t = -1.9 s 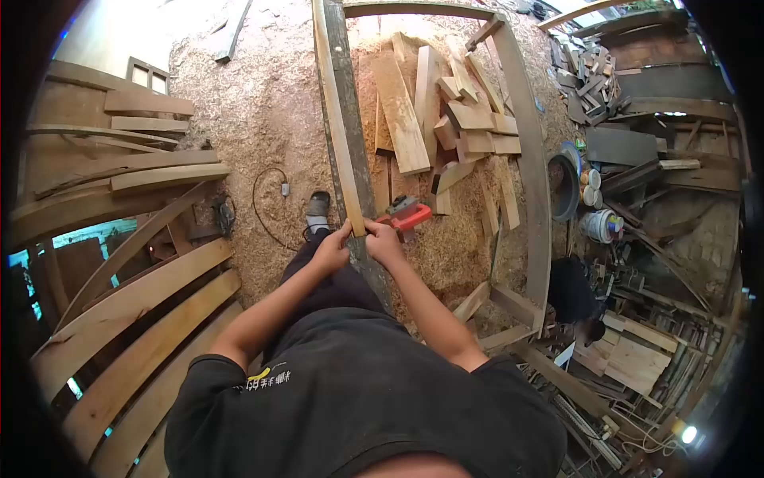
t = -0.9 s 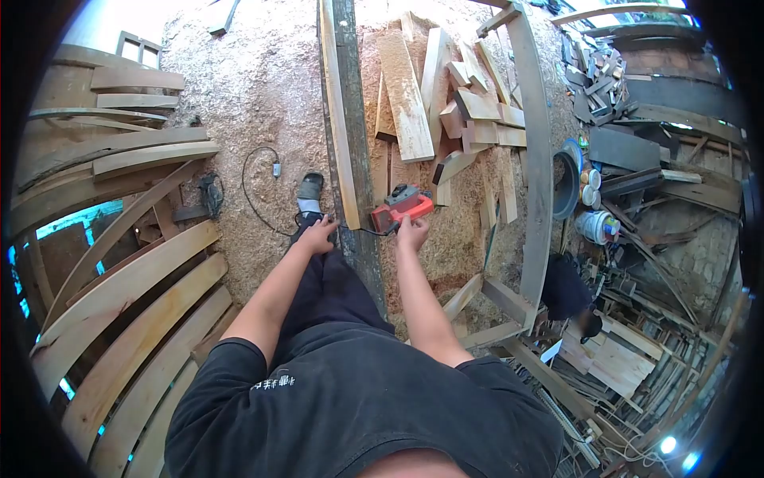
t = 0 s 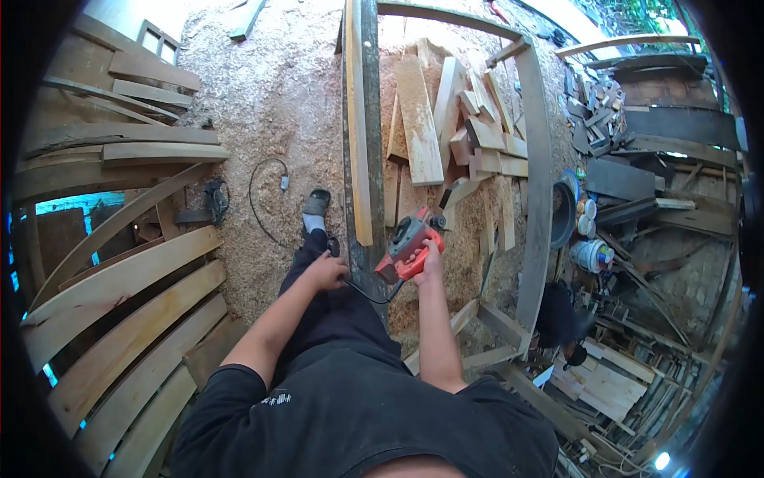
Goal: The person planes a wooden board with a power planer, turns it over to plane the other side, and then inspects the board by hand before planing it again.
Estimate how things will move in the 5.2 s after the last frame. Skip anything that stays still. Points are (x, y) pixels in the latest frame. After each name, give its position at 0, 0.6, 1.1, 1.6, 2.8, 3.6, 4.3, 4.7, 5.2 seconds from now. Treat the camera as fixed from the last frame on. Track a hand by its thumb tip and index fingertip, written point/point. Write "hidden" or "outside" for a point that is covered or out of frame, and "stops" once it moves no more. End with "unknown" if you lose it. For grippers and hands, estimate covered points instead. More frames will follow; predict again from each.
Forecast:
red electric power planer: (409, 246) (391, 266) (374, 269) (366, 256) (354, 157) (348, 76) (354, 17) outside outside
black power cord: (352, 284) (320, 311) (318, 319) (307, 312) (280, 213) (273, 81) (299, 0) outside outside
left hand: (342, 286)/(343, 277) (288, 286)/(284, 280) (291, 288)/(283, 289) (281, 287)/(273, 289) (272, 206)/(256, 210) (267, 113)/(256, 103) (289, 21)/(280, 17) outside outside
right hand: (426, 238)/(423, 244) (394, 272)/(396, 275) (387, 273)/(381, 282) (381, 261)/(376, 272) (370, 170)/(364, 184) (367, 96)/(361, 109) (366, 39)/(361, 51) (367, 8)/(364, 18) outside

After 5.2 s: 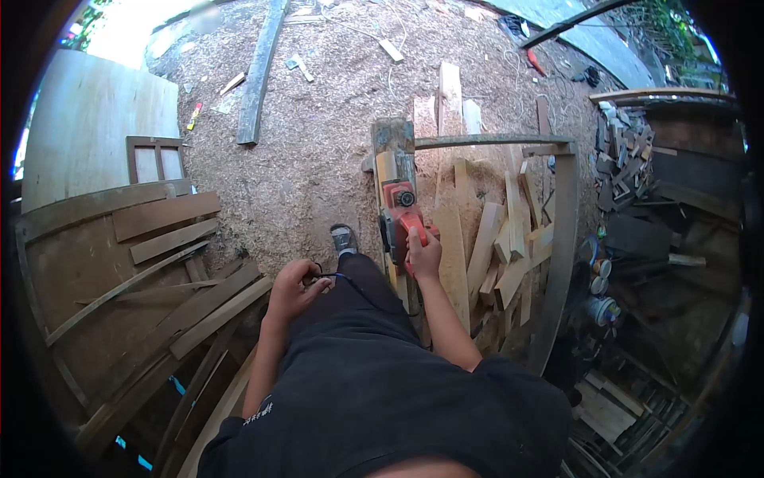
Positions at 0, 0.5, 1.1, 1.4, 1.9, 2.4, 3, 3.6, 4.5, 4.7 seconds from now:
long yellowish wooden board: (395, 257) (395, 257) (395, 257) (395, 257) (395, 257) (395, 257) (395, 257) (395, 257) (409, 351) (409, 353)
red electric power planer: (401, 220) (396, 188) (410, 245) (424, 352) (434, 434) (441, 400) (439, 381) stops
black power cord: (339, 276) (334, 264) (332, 293) (336, 330) (348, 385) (361, 389) (359, 379) (367, 378) (303, 317) (303, 317)
left hand: (330, 283)/(315, 275) (304, 285)/(291, 282) (267, 362)/(274, 353) (282, 427)/(287, 414) (320, 469)/(318, 462) (344, 437)/(338, 434) (355, 418)/(350, 413) (367, 410)/(356, 407) (403, 398)/(407, 388) (402, 403)/(411, 393)
right hand: (413, 227)/(410, 239) (405, 183)/(406, 189) (431, 232)/(425, 238) (449, 349)/(441, 350) (453, 436)/(452, 438) (454, 398)/(452, 402) (451, 381)/(448, 384) (453, 377)/(448, 380) (422, 405)/(422, 397) (422, 407)/(420, 400)

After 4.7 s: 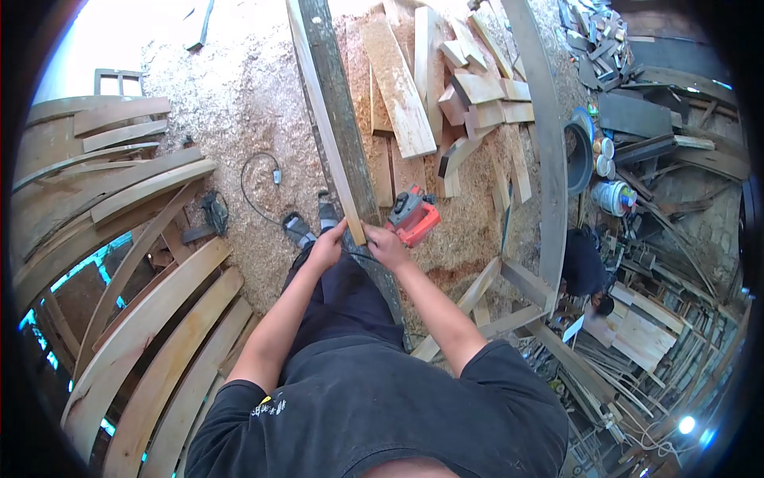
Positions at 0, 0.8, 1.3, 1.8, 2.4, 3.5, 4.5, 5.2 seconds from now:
long yellowish wooden board: (323, 125) (152, 87) hidden (83, 89) (246, 125) (262, 364) (157, 181) (162, 179)
left hand: (338, 240)/(349, 218) (229, 248)/(197, 168) (57, 214)/(65, 104) (167, 254)/(149, 145) (303, 272)/(264, 170) (312, 401)/(276, 349) (192, 277)/(168, 208) (187, 282)/(164, 208)
right hand: (370, 243)/(361, 221) (217, 252)/(233, 186) unknown

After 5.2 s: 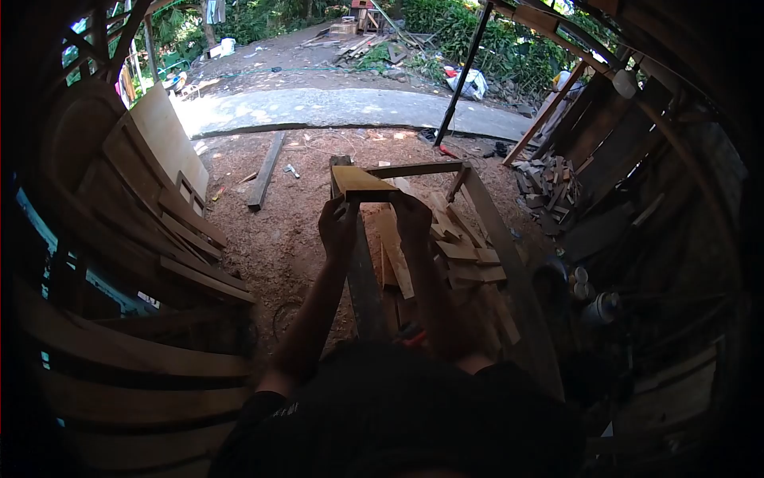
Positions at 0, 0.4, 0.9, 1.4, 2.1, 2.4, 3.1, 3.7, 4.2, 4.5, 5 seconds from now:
long yellowish wooden board: (359, 182) (357, 182) (346, 180) (336, 182) (360, 195) (366, 188) (371, 181) (369, 183) (366, 225) (364, 243) (364, 260)
left hand: (355, 200)/(344, 195) (344, 200)/(335, 198) (323, 198)/(318, 199) (310, 202)/(306, 204) (346, 223)/(335, 219) (355, 209)/(343, 206) (374, 197)/(360, 194) (368, 202)/(355, 199) (366, 289)/(358, 277) (369, 325)/(366, 312) (366, 338)/(364, 328)
right hand: (393, 196)/(395, 191) (385, 199)/(386, 189) (366, 196)/(368, 187) (352, 199)/(356, 189) (386, 218)/(388, 208) (394, 205)/(395, 196) (409, 193)/(410, 189) (405, 197)/(406, 191) (402, 281)/(404, 272) (400, 317)/(401, 308) (389, 330)/(393, 317)

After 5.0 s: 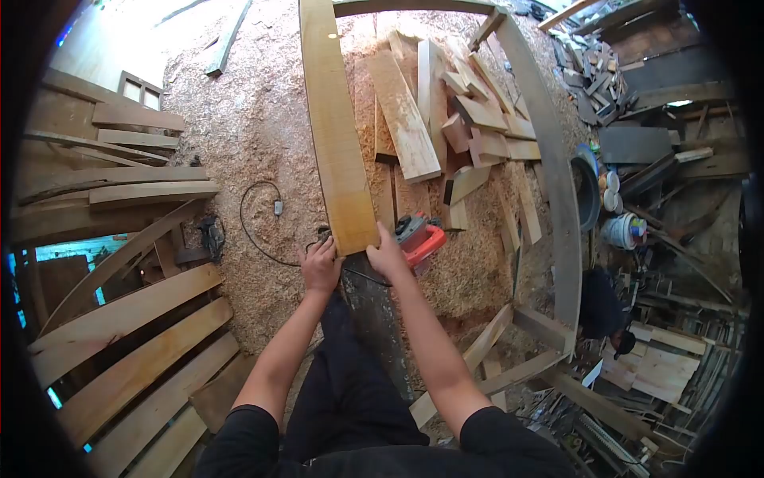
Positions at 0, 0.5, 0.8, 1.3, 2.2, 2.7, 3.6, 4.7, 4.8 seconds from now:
red electric power planer: (417, 241) (409, 245) (405, 248) (358, 242) (312, 205) (317, 159) (300, 67) outside outside
black power cord: (292, 265) (341, 289) (333, 273) (332, 339) (243, 301) (230, 249) (233, 141) (222, 73) (224, 75)
left hand: (339, 257)/(335, 241) (343, 295)/(337, 275) (340, 318)/(330, 289) (331, 333)/(322, 325) (200, 339)/(195, 352) (175, 275)/(164, 284) (182, 142)/(168, 151) (169, 89)/(156, 99) (167, 90)/(153, 100)
right hand: (375, 245)/(383, 220) (424, 231)/(421, 236) (424, 230)/(421, 235) (378, 254)/(379, 246) (320, 196)/(316, 210) (320, 161)/(319, 172) (298, 68)/(300, 80) outside outside

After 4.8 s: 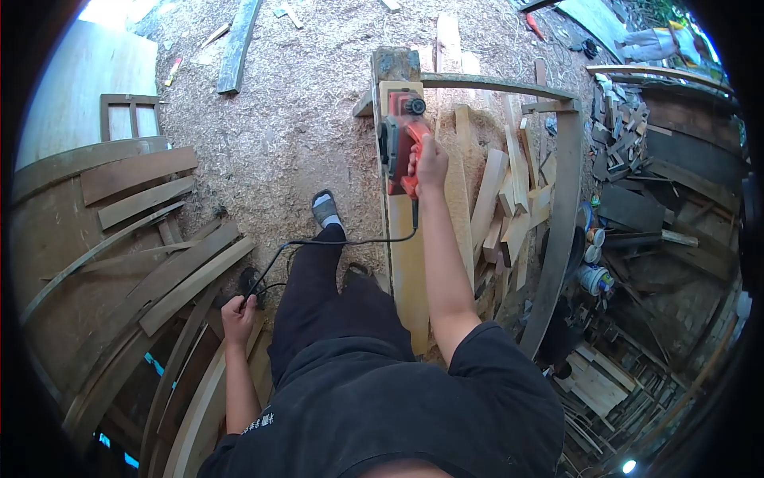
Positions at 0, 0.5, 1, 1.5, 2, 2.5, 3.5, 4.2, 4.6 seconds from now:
red electric power planer: (403, 142) (438, 289) (435, 304) (434, 268) (431, 204) (434, 162) (418, 298) (414, 228) (409, 179)
black power cord: (304, 243) (363, 329) (383, 341) (376, 299) (360, 253) (347, 237) (372, 330) (352, 259) (340, 226)
left hand: (253, 296)/(241, 312) (317, 359)/(309, 363) (348, 364)/(337, 366) (341, 333)/(326, 334) (316, 296)/(297, 298) (301, 294)/(280, 297) (339, 350)/(322, 350) (315, 303)/(297, 308) (298, 277)/(284, 287)
right hand: (426, 134)/(415, 149) (453, 289)/(445, 298) (446, 315)/(438, 318) (448, 279)/(441, 284) (452, 209)/(444, 219) (458, 155)/(447, 167) (430, 314)/(424, 314) (431, 238)/(422, 246) (431, 180)/(422, 191)

